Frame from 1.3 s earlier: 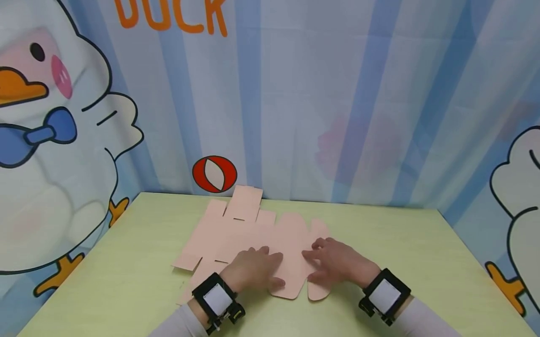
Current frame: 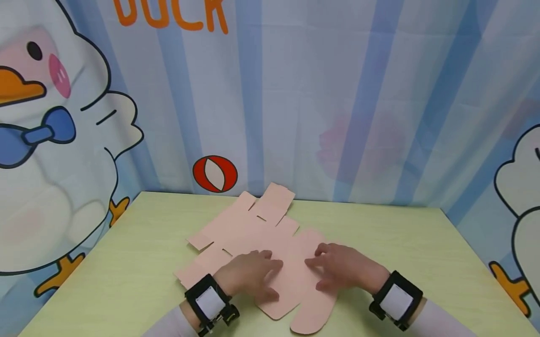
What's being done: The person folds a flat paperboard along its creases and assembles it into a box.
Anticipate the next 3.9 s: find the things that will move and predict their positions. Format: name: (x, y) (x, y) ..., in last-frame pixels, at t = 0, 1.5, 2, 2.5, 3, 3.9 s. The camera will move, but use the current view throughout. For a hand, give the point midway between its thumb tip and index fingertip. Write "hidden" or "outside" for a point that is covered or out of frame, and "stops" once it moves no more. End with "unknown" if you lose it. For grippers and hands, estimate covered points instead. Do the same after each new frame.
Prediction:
pink paperboard box blank: (268, 255) (284, 258) (295, 255) stops
left hand: (280, 276) (294, 279) (289, 275) (295, 267) stops
right hand: (309, 267) (310, 273) (307, 262) (308, 257) (318, 219) (325, 222)

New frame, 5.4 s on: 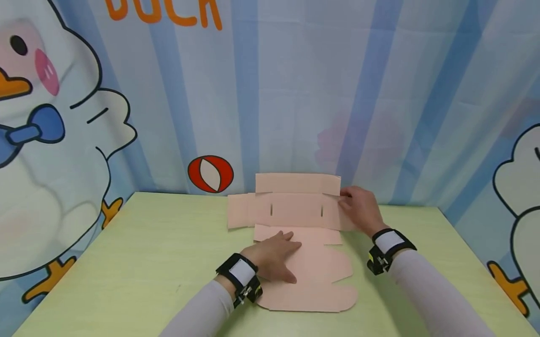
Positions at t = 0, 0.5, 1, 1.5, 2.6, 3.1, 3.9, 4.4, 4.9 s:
left hand: (298, 255) (297, 248) (296, 246) (297, 240) (294, 179) (293, 186) (291, 199) stops

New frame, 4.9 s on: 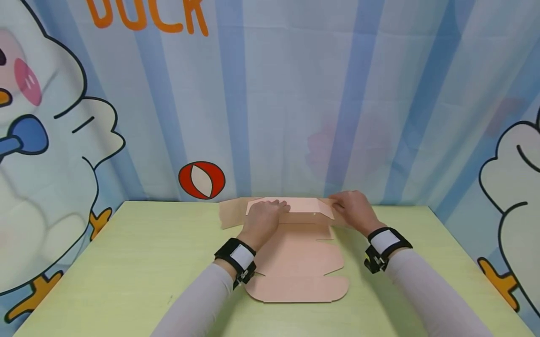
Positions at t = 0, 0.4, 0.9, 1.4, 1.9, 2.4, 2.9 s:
right hand: (325, 199) (320, 201) (314, 211) (317, 210) (315, 210) (312, 207) (307, 206)

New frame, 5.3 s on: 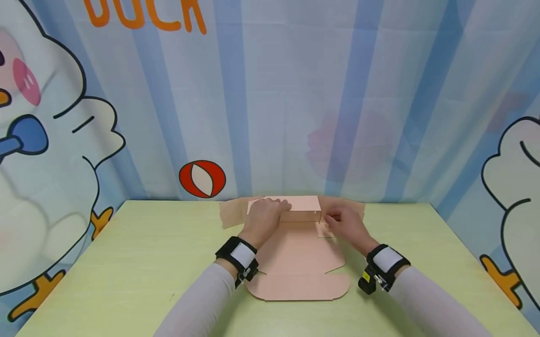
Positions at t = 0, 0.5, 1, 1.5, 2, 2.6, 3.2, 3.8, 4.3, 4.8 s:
right hand: (320, 215) (325, 227) (320, 228) (320, 226) (319, 227) (319, 225) (311, 216) (309, 221) (304, 227) (302, 224)

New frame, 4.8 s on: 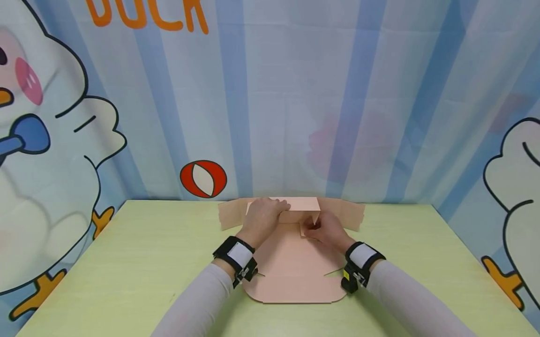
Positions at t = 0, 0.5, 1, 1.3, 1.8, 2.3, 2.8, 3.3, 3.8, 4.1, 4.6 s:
right hand: (303, 224) (302, 226) (303, 226) (309, 229) (322, 207) (334, 197) (346, 208) (347, 215) (346, 220) (344, 224) (333, 229)

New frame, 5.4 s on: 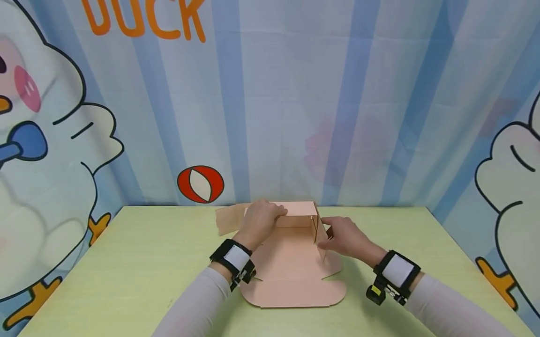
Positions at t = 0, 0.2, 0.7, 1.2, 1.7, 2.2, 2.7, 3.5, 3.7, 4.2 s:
right hand: (315, 229) (314, 231) (310, 230) (304, 220) (305, 215) (308, 212) (309, 211) (305, 206) (298, 209) (301, 208)

